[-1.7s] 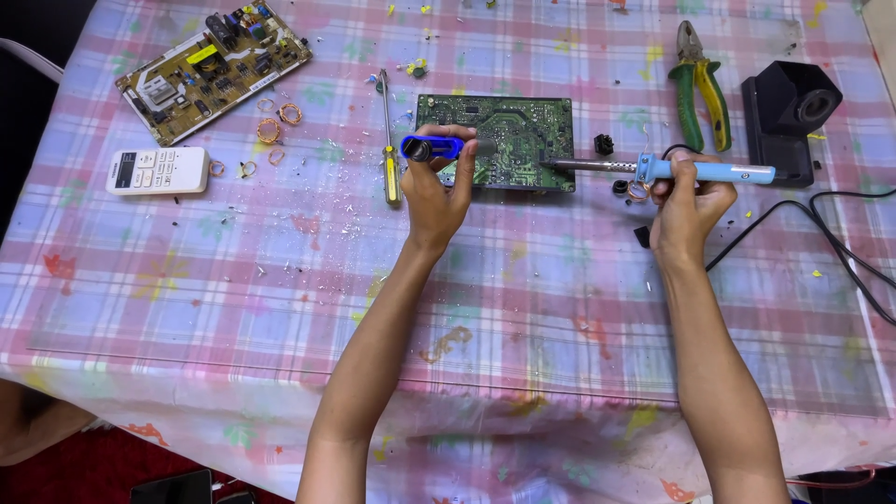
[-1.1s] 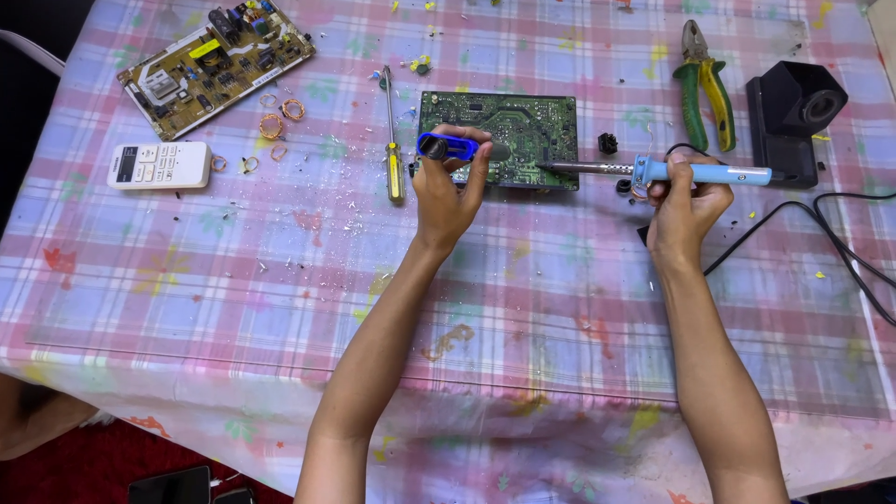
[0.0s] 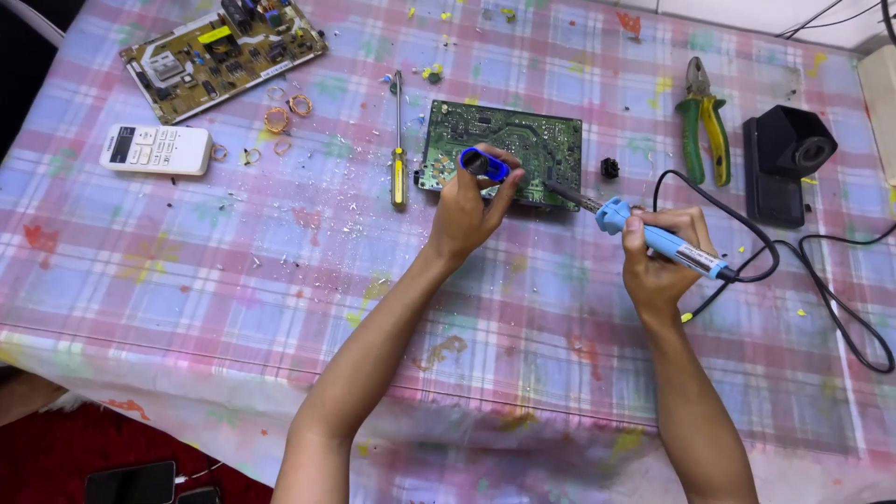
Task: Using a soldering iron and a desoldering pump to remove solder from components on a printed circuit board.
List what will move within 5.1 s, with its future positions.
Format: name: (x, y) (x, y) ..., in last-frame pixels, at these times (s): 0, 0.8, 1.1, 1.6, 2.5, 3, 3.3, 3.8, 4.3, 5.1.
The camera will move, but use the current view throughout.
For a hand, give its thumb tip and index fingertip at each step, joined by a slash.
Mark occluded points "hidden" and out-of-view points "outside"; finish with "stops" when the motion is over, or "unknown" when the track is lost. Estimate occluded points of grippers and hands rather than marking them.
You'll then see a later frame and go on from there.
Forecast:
light blue soldering iron: (638, 230) (664, 194) (676, 197) (672, 200) (671, 201) (668, 205) (669, 204) (662, 206) (663, 197) (645, 201)
blue and silver desoldering pump: (490, 167) (487, 161) (472, 162) (475, 163) (481, 167) (484, 167) (486, 169) (484, 162) (433, 158) (440, 154)
left hand: (524, 174)/(503, 157) (520, 170)/(501, 152) (501, 156)/(484, 145) (497, 156)/(481, 147) (507, 170)/(492, 154) (511, 174)/(495, 155) (513, 177)/(498, 156) (509, 171)/(491, 152) (459, 148)/(447, 140) (466, 147)/(451, 143)
right hand: (628, 213)/(637, 220) (671, 179)/(669, 191) (685, 182)/(682, 192) (684, 181)/(679, 191) (686, 189)/(687, 201) (682, 190)/(681, 204) (683, 189)/(683, 204) (671, 191)/(675, 207) (673, 181)/(679, 197) (657, 188)/(658, 201)

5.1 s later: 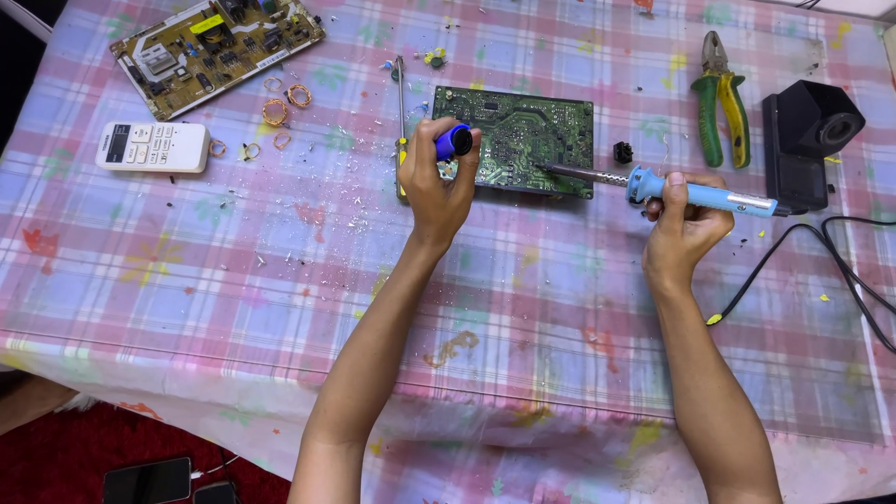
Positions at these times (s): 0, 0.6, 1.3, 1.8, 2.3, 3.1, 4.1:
light blue soldering iron: (664, 188) (667, 189) (717, 187) (746, 194) (758, 190) stops
blue and silver desoldering pump: (448, 144) (420, 136) (400, 125) (413, 120) (401, 128) (412, 125) (394, 126)
green circuit board: (511, 141) (511, 141) (514, 143) (536, 151) (541, 155) stops
left hand: (476, 136)/(460, 133) (443, 127)/(438, 125) (428, 113)/(414, 119) (445, 113)/(431, 113) (436, 112)/(412, 116) (429, 109)/(427, 110) (400, 102)/(398, 107)
right hand: (677, 174)/(677, 187) (680, 174)/(682, 187) (734, 171)/(732, 183) (764, 173)/(763, 188) (778, 172)/(772, 185) (774, 174)/(768, 187) (768, 174)/(766, 190)

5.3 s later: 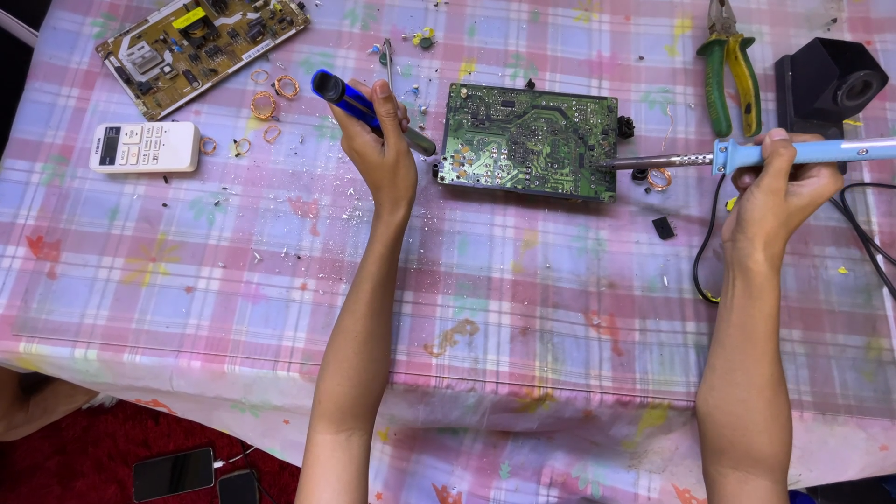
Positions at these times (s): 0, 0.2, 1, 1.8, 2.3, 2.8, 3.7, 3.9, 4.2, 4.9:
light blue soldering iron: (753, 155) (731, 157) (731, 159) (754, 160) (753, 161) (753, 161) (729, 147) (723, 143) (732, 140) (714, 119)
blue and silver desoldering pump: (371, 112) (375, 129) (446, 141) (444, 138) (443, 139) (443, 139) (445, 138) (445, 140) (453, 145) (465, 159)
left hand: (381, 88)/(377, 92) (395, 106)/(378, 107) (466, 123)/(452, 126) (466, 124)/(453, 125) (467, 123)/(456, 124) (466, 123)/(454, 123) (471, 122)/(459, 127) (469, 123)/(455, 126) (476, 130)/(468, 128) (444, 166)/(484, 182)
right hand: (776, 134)/(772, 160) (752, 137)/(749, 156) (751, 136)/(746, 158) (777, 140)/(778, 160) (776, 140)/(777, 161) (776, 142)/(776, 158) (719, 125)/(729, 139) (699, 134)/(713, 135) (704, 140)/(742, 122) (696, 126)/(728, 105)

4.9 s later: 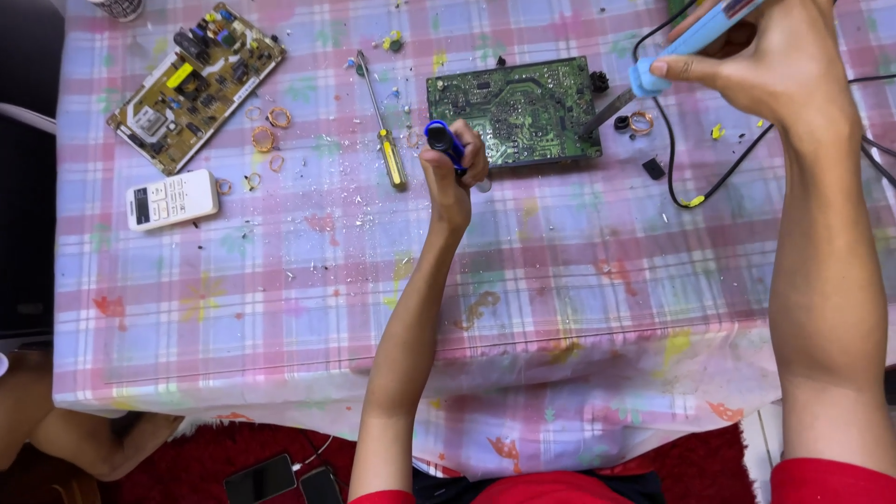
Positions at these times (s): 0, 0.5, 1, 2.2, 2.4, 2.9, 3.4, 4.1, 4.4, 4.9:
light blue soldering iron: (672, 59) (666, 52) (675, 55) (693, 82) (698, 85) (718, 133) (729, 162) (721, 164) (722, 160) (680, 70)
blue and silver desoldering pump: (452, 148) (455, 128) (469, 129) (517, 131) (519, 130) (530, 136) (577, 114) (489, 132) (484, 130) (472, 125)
left hand: (435, 159)/(474, 165) (456, 135)/(433, 144) (500, 135)/(477, 106) (534, 140)/(515, 115) (535, 141)/(516, 116) (544, 149)/(531, 122) (592, 133)/(589, 111) (507, 139)/(493, 120) (503, 136)/(489, 116) (494, 128)/(475, 108)
right hand: (657, 69)/(682, 44) (647, 63)/(679, 45) (651, 59)/(680, 48) (673, 81)/(696, 74) (683, 85)/(706, 75) (717, 124)/(744, 127) (735, 156)/(748, 156) (729, 154)/(743, 156) (731, 148)/(747, 151) (660, 68)/(673, 65)

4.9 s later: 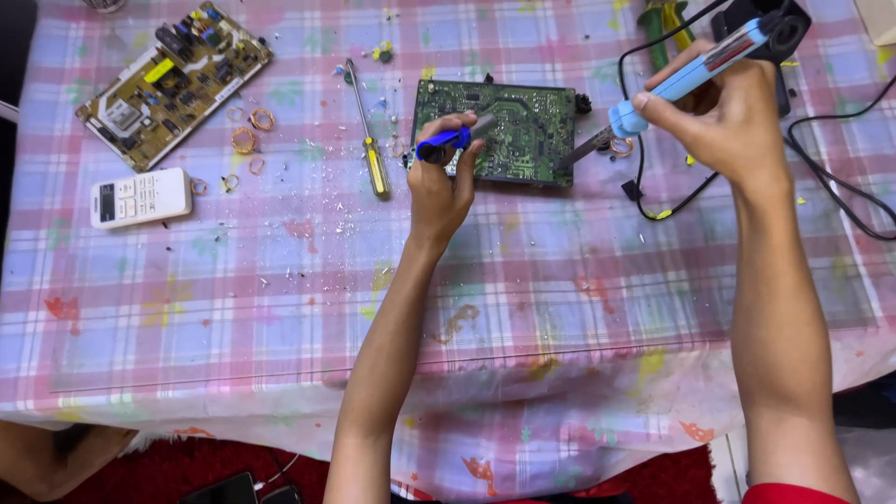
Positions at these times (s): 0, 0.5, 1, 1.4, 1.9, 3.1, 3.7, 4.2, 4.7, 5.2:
light blue soldering iron: (658, 98) (644, 104) (646, 92) (640, 97) (636, 106) (626, 113) (621, 106) (621, 108) (629, 109) (626, 102)
blue and silver desoldering pump: (456, 139) (450, 140) (451, 139) (453, 140) (463, 148) (465, 149) (466, 150) (429, 142) (462, 178) (446, 152)
left hand: (478, 144)/(460, 122) (476, 145)/(462, 124) (476, 143)/(462, 124) (479, 146)/(463, 124) (487, 155)/(464, 133) (494, 157)/(476, 140) (497, 156)/(478, 140) (456, 142)/(443, 131) (464, 190)/(456, 197) (444, 164)/(424, 170)
right hand: (640, 95)/(652, 93) (622, 114)/(644, 97) (622, 98)/(648, 89) (619, 96)/(647, 95) (615, 107)/(643, 103) (601, 121)/(628, 118) (599, 117)/(624, 97) (598, 117)/(622, 108) (605, 109)/(632, 96) (603, 104)/(627, 92)

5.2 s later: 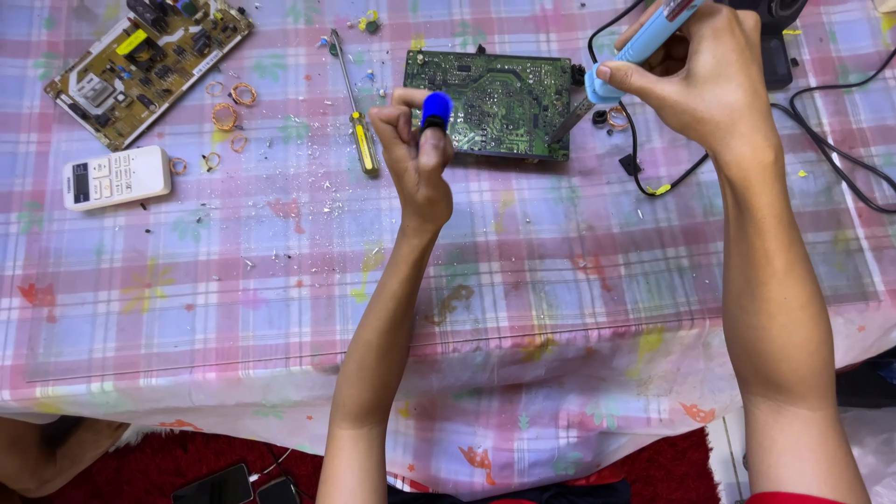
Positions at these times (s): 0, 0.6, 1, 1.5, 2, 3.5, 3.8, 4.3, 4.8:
light blue soldering iron: (624, 62) (628, 57) (621, 64) (623, 68) (624, 65) (840, 48) stops
blue and silver desoldering pump: (434, 116) (417, 117) (434, 126) (429, 121) (418, 133) (424, 101) (416, 95) (447, 114) (433, 122)
left hand: (433, 130)/(411, 137) (417, 128)/(397, 142) (433, 134)/(410, 145) (423, 131)/(401, 146) (416, 135)/(397, 136) (445, 96)/(402, 88) (419, 87)/(377, 81) (400, 91)/(409, 81) (397, 91)/(431, 74)
right hand: (601, 65)/(625, 51) (601, 65)/(626, 61) (592, 75)/(624, 60) (597, 78)/(625, 69) (597, 73)/(626, 63) (817, 61)/(866, 51) (834, 59)/(832, 58) (625, 87)/(638, 80) (622, 91)/(630, 88)

